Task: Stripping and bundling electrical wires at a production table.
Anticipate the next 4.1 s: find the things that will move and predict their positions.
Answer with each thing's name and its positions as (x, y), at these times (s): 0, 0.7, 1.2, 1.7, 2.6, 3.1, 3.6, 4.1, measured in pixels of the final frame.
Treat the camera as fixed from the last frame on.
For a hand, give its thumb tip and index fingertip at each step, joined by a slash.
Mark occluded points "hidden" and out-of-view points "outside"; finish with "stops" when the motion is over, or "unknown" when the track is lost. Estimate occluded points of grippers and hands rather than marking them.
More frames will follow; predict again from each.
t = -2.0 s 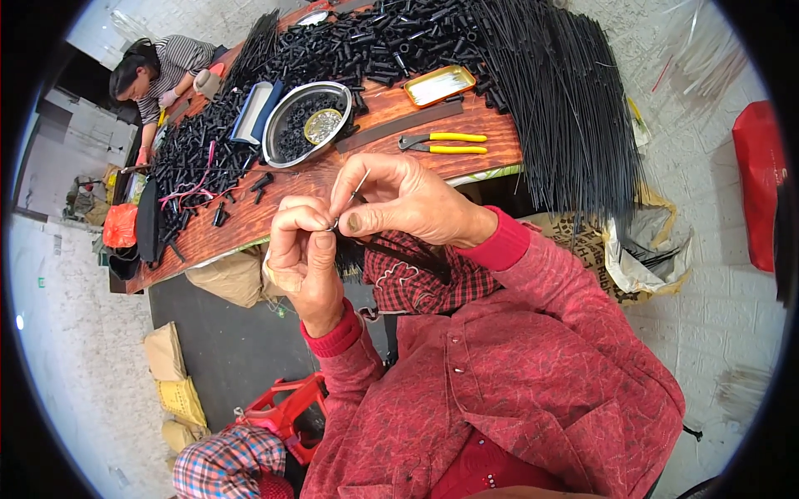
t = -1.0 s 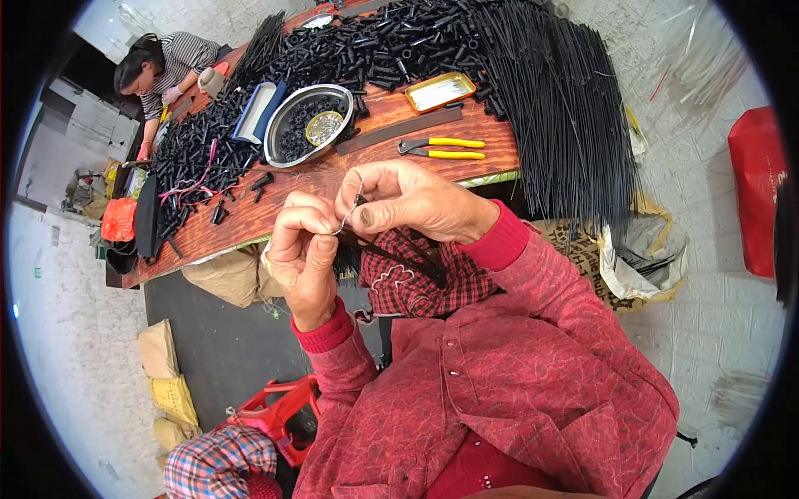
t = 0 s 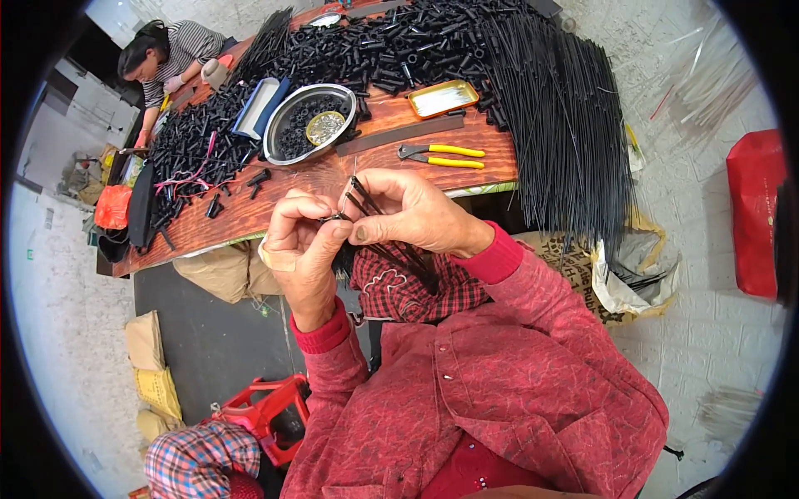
bundle of black ribs threaded on thin wire: (397, 251) (394, 250) (393, 249) (393, 256) (365, 237) (362, 221) (371, 202) (381, 204)
left hand: (350, 224)/(322, 211) (338, 220)/(304, 186) (342, 217)/(322, 193) (330, 230)/(309, 211) (324, 208)/(305, 199) (295, 195)/(292, 178) (281, 144)/(287, 137) (284, 140)/(281, 131)
right hand: (353, 239)/(347, 216) (359, 222)/(351, 206) (360, 220)/(341, 197) (351, 237)/(346, 225) (342, 212)/(328, 195) (344, 209)/(348, 204) (358, 188)/(364, 181) (362, 181)/(355, 178)

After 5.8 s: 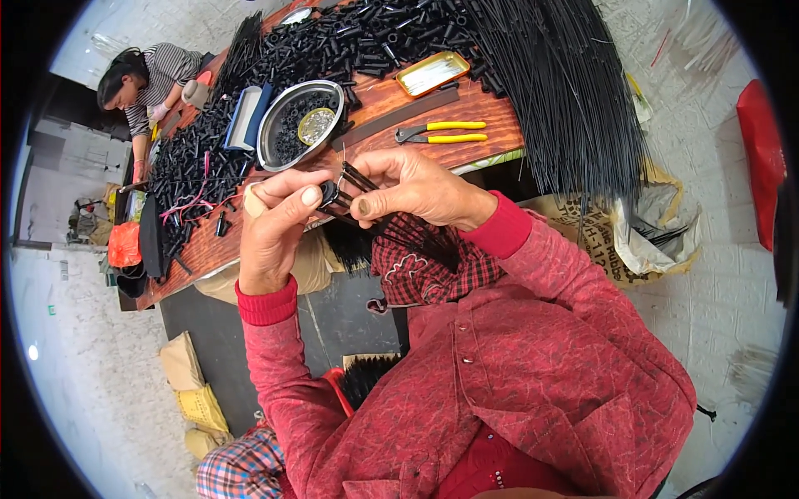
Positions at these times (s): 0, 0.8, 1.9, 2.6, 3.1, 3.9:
bundle of black ribs threaded on thin wire: (395, 227) (403, 217) (394, 213) (393, 209) (398, 214) (400, 210)
round black plastic cap: (327, 192) (339, 171) (330, 155) (328, 157) (323, 165) (324, 162)
left hand: (313, 191)/(325, 171) (348, 194)/(332, 154) (306, 156)/(324, 143) (304, 157)/(323, 144) stops
right hand: (356, 209)/(349, 200) (367, 189)/(351, 180) (365, 182)/(338, 167) (364, 182)/(339, 169) (360, 188)/(345, 181) (366, 182)/(354, 179)

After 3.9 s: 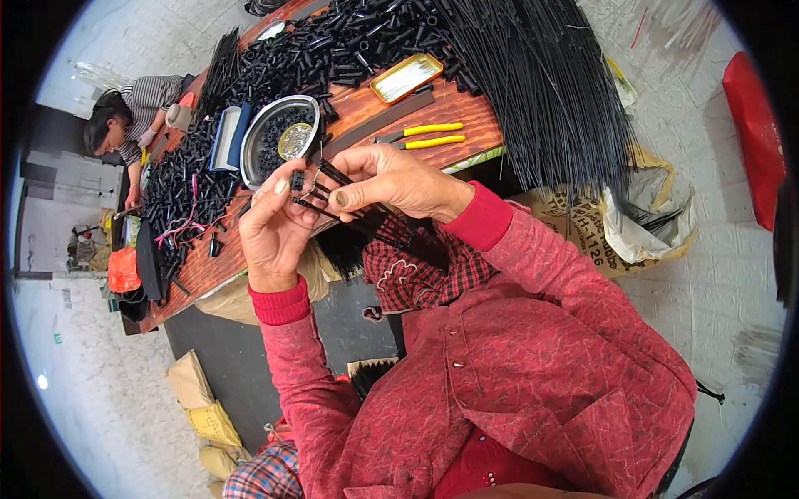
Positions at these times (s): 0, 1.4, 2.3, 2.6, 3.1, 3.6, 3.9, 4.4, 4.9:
bundle of black ribs threaded on thin wire: (375, 222) (378, 227) (379, 224) (377, 225) (383, 220) (381, 252) (379, 249) (378, 233) (382, 236)
round black plastic cap: (297, 181) (309, 195) (316, 184) (314, 183) (319, 183) (317, 219) (313, 221) (307, 195) (306, 199)
left hand: (276, 184)/(298, 159) (289, 192)/(303, 180) (321, 204)/(310, 170) (324, 203)/(310, 170) (323, 200)/(312, 167) (322, 231)/(310, 203) (321, 241)/(308, 210) (314, 211)/(299, 176) (317, 214)/(303, 183)
right hand: (335, 199)/(326, 196) (335, 208)/(329, 204) (341, 198)/(327, 192) (337, 197)/(320, 190) (343, 196)/(338, 192) (343, 231)/(343, 222) (338, 235)/(338, 231) (332, 213)/(335, 210) (328, 221)/(334, 214)

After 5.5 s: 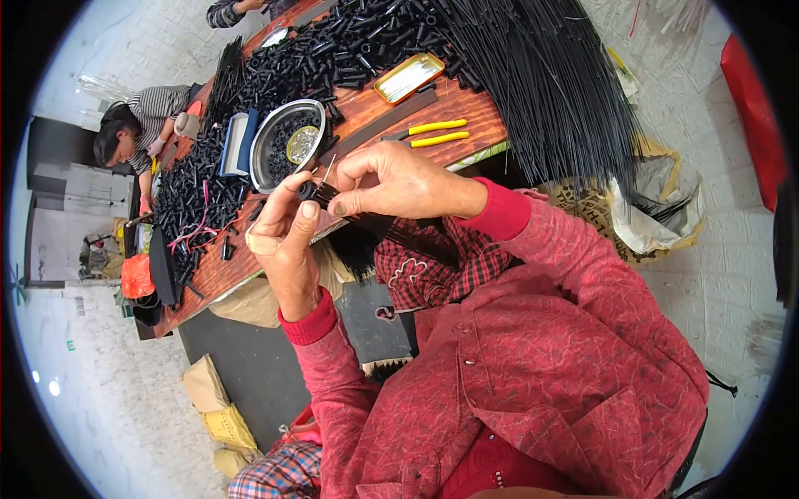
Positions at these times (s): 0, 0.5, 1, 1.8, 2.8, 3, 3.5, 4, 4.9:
bundle of black ribs threaded on thin wire: (378, 225) (387, 222) (371, 235) (378, 246) (379, 236) (381, 236) (387, 241) (356, 233) (371, 214)
round black plastic cap: (308, 191) (312, 191) (287, 199) (287, 212) (303, 202) (305, 204) (307, 213) (294, 209) (313, 162)
left hand: (315, 202)/(301, 173) (315, 202)/(304, 174) (302, 201)/(279, 174) (304, 223)/(278, 185) (318, 209)/(294, 170) (323, 215)/(300, 174) (330, 223)/(310, 198) (320, 215)/(290, 172) (286, 178)/(330, 126)
right hand: (337, 206)/(356, 203) (335, 209)/(364, 208) (316, 216)/(341, 209) (326, 237)/(353, 228) (357, 219)/(367, 207) (362, 216)/(363, 202) (362, 224)/(375, 208) (369, 216)/(372, 270) (363, 191)/(392, 228)

